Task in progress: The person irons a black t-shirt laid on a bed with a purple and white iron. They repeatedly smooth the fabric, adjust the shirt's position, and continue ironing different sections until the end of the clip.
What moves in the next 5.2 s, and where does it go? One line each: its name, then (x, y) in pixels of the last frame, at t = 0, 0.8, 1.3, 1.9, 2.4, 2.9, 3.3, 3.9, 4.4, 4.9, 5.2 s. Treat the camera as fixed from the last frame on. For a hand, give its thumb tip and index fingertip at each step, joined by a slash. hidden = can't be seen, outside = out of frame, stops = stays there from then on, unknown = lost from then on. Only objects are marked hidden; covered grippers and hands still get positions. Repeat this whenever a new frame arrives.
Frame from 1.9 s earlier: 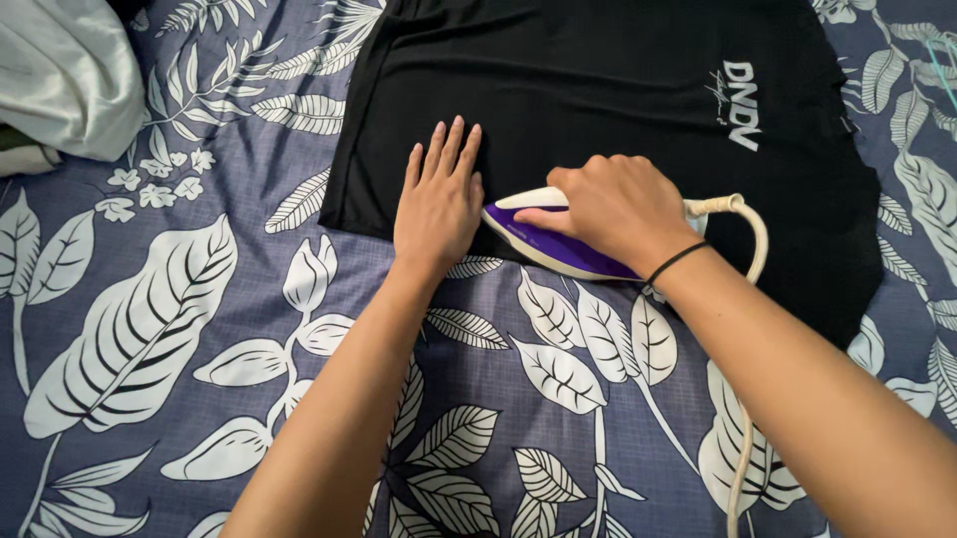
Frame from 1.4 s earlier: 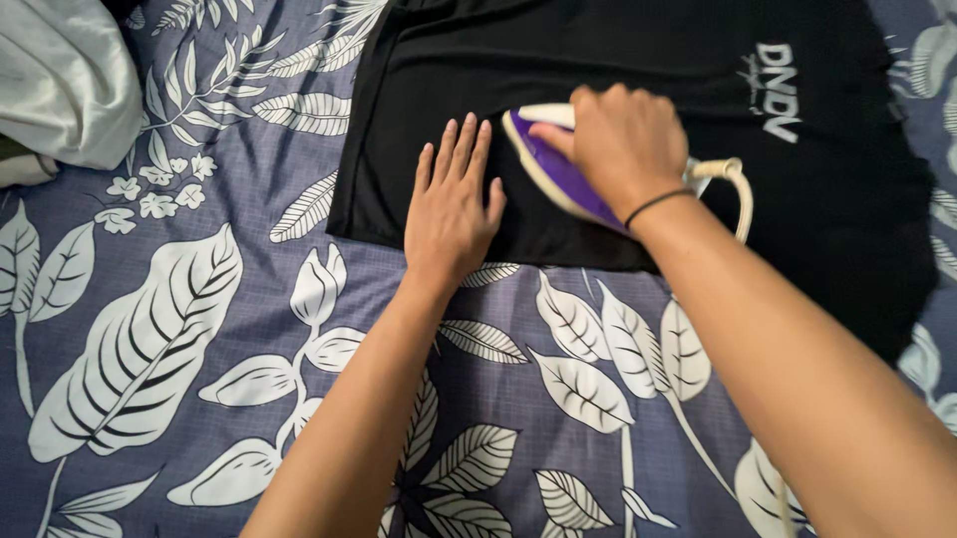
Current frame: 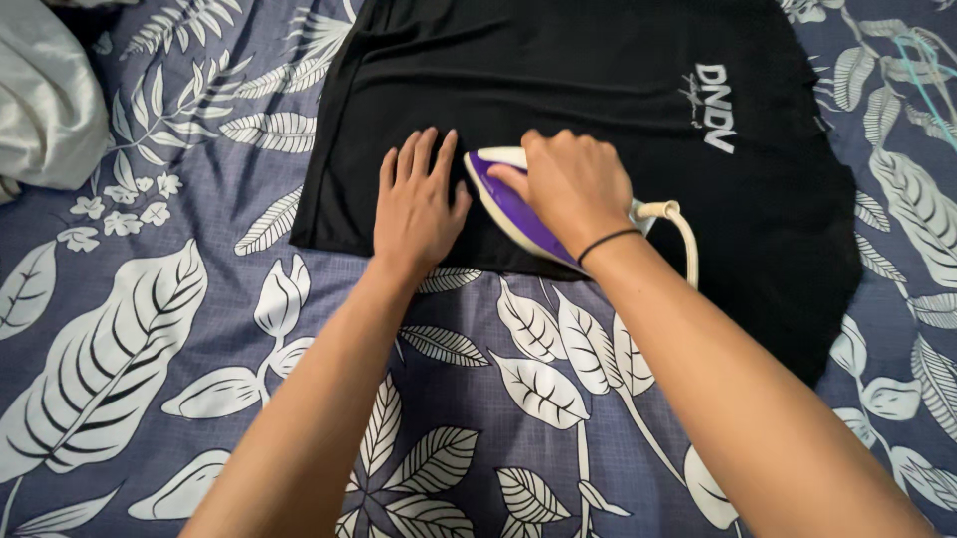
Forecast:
purple and white iron: (546, 209) (619, 145) (680, 201) (563, 222) (718, 225) (703, 249) (668, 221) (656, 167) (664, 233) (654, 197) (647, 157)
left hand: (461, 188)/(446, 135) (462, 163)/(453, 109) (454, 188)/(437, 132) (453, 190)/(440, 136) (457, 197)/(454, 145) (527, 187)/(533, 142) (568, 203)/(560, 151) (571, 207)/(563, 152) (567, 203)/(562, 151) (559, 195)/(557, 152) (573, 178)/(572, 124)
right hand: (489, 173)/(539, 164) (576, 98)/(610, 92) (628, 168)/(657, 165) (497, 201)/(532, 180) (660, 205)/(689, 194) (644, 228)/(675, 220) (615, 195)/(661, 179) (612, 122)/(665, 120) (606, 208)/(657, 189) (603, 163)/(652, 154) (607, 120)/(652, 108)

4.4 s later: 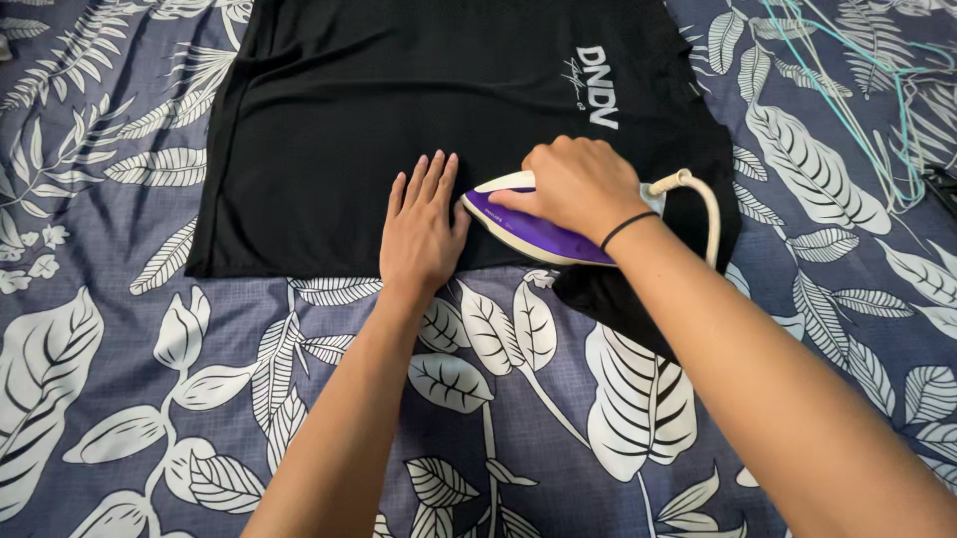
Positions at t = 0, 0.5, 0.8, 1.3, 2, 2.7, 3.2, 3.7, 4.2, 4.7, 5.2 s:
purple and white iron: (550, 221) (542, 189) (536, 151) (586, 160) (545, 205) (719, 180) (719, 216) (701, 302) (688, 280) (674, 249) (691, 257)
left hand: (461, 204)/(449, 155) (457, 197)/(451, 155) (470, 179)/(459, 127) (468, 178)/(461, 129) (445, 188)/(451, 145) (481, 185)/(478, 164) (564, 264)/(580, 215) (597, 219)/(610, 176) (592, 225)/(590, 182) (589, 233)/(590, 185) (588, 213)/(582, 203)
right hand: (491, 204)/(540, 181) (489, 162)/(535, 148) (492, 120)/(533, 105) (535, 130)/(580, 119) (484, 190)/(528, 172) (666, 145)/(710, 157) (657, 180)/(699, 189) (635, 266)/(686, 283) (638, 238)/(689, 240) (632, 201)/(674, 205) (650, 211)/(661, 207)

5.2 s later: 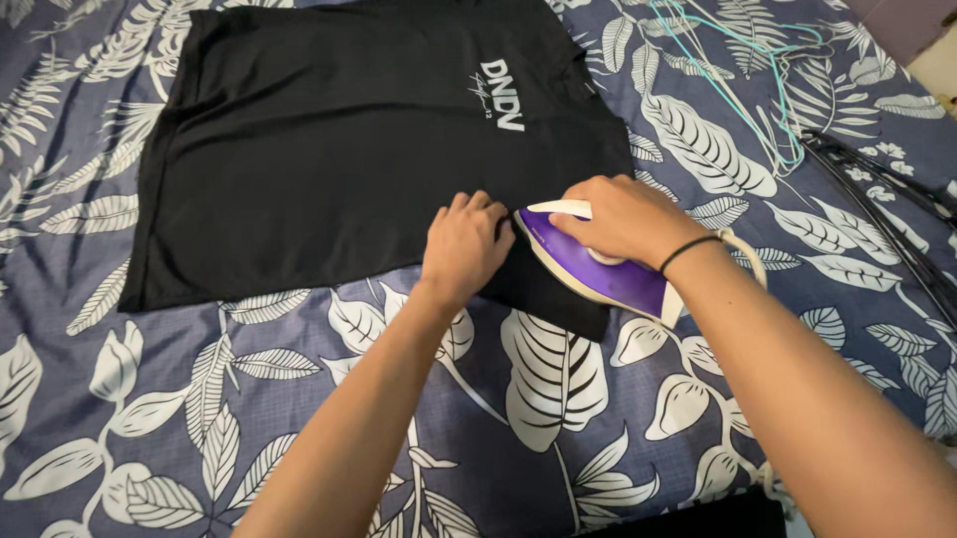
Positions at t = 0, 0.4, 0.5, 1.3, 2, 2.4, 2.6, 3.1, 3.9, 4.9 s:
purple and white iron: (598, 262) (602, 256) (600, 249) (585, 175) (577, 215) (557, 190) (541, 175) (539, 149) (558, 190) (633, 217)
left hand: (506, 228)/(500, 219) (509, 188)/(504, 164) (513, 201)/(501, 155) (503, 202)/(492, 157) (499, 203)/(484, 157) stops
right hand: (555, 222)/(568, 216) (562, 217)/(595, 214) (562, 207)/(597, 205) (555, 128)/(579, 129) (532, 187)/(563, 174) (511, 165)/(544, 149) (504, 146)/(536, 133) (510, 106)/(546, 104) (518, 157)/(555, 149) (590, 187)/(624, 186)

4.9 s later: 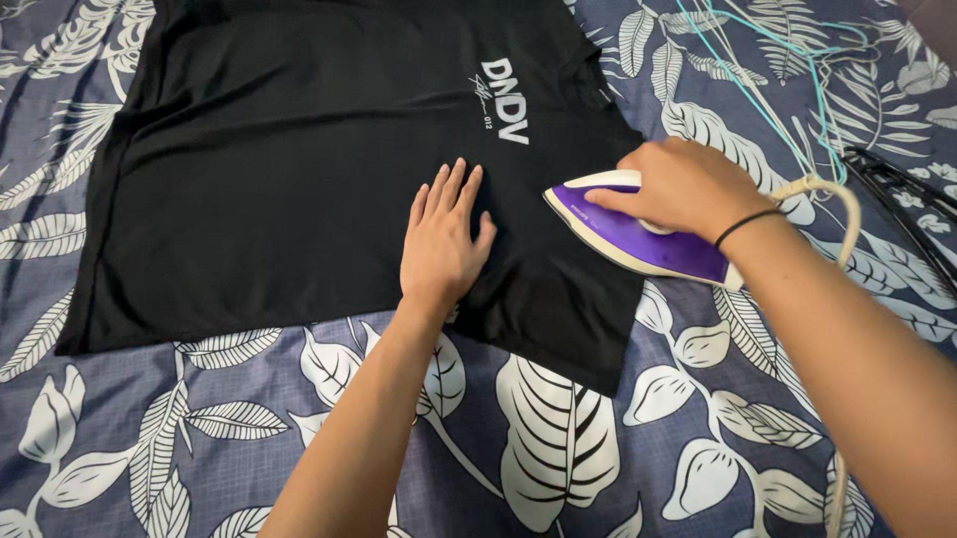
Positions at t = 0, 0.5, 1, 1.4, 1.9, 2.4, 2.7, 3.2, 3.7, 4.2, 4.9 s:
purple and white iron: (643, 232) (623, 190) (638, 185) (643, 211) (632, 356) (612, 355) (628, 291) (791, 63) (786, 79) (709, 116) (709, 116)
left hand: (486, 217)/(475, 166) (485, 216)/(471, 168) (524, 271)/(516, 207) (480, 291)/(494, 254) (489, 260)/(490, 221) (497, 267)/(501, 217) (497, 266)/(498, 217) (495, 261)/(498, 212) (499, 254)/(501, 208) (487, 225)/(486, 186) (156, 255)/(96, 217)
right hand: (595, 198)/(632, 196) (592, 153)/(633, 143) (596, 144)/(628, 143) (587, 172)/(638, 186) (555, 322)/(607, 322) (557, 297)/(607, 279) (578, 236)/(624, 228) (845, 23)/(868, 13) (824, 76)/(848, 72) (573, 165)/(589, 130) (581, 236)/(617, 187)

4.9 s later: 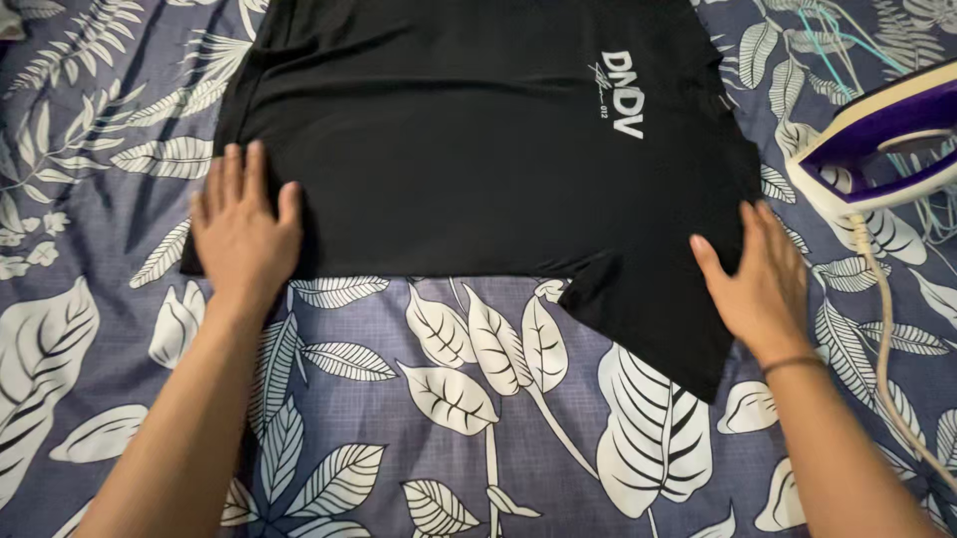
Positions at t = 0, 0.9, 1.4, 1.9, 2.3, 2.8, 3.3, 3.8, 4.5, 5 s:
black t-shirt: (486, 117) (503, 126) (506, 177) (500, 182) (508, 186) (496, 177) (483, 180) (471, 186) (476, 170) (476, 170)
left hand: (291, 186)/(250, 140) (212, 202)/(189, 190) (182, 261)/(169, 235) (416, 360)/(450, 328) (662, 430)/(681, 346) (405, 178)/(414, 166) (261, 56)/(270, 62) (230, 53)/(245, 54) (489, 171)/(492, 128) (547, 213)/(542, 160)
right hand: (694, 246)/(745, 203) (798, 324)/(783, 314) (845, 422)/(831, 404) (776, 444)/(782, 444) (779, 458)/(793, 465) (791, 214)/(772, 216) (742, 94)/(731, 102) (745, 87)/(733, 88) (534, 177)/(549, 124) (725, 226)/(759, 182)

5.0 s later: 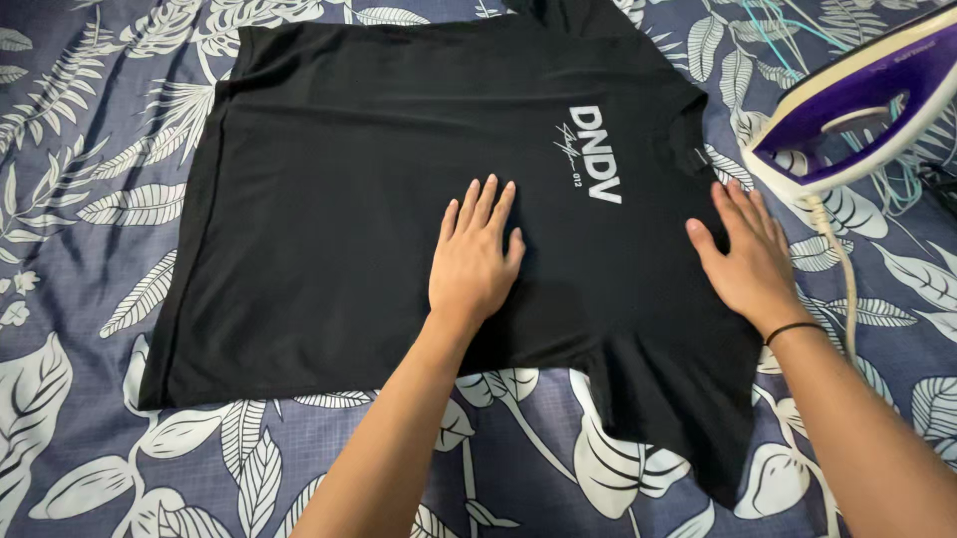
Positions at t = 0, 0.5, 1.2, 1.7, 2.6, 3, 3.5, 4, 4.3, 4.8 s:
purple and white iron: (849, 112) (849, 112) (772, 133) (687, 249) (669, 207) (673, 256) (661, 271) (631, 201) (638, 177) (613, 248)
left hand: (517, 233)/(506, 183) (521, 238)/(512, 184) (516, 238)/(509, 185) (513, 238)/(504, 185) (512, 238)/(505, 186) (508, 238)/(500, 186) (431, 224)/(427, 170) stops
right hand: (686, 227)/(712, 183) (738, 223)/(794, 184) (780, 123)/(813, 125) (649, 208)/(682, 203) (632, 149)/(664, 160) (622, 210)/(654, 226) (606, 243)/(633, 233) (589, 161)/(633, 154) (592, 129)/(636, 132) (547, 221)/(588, 227)

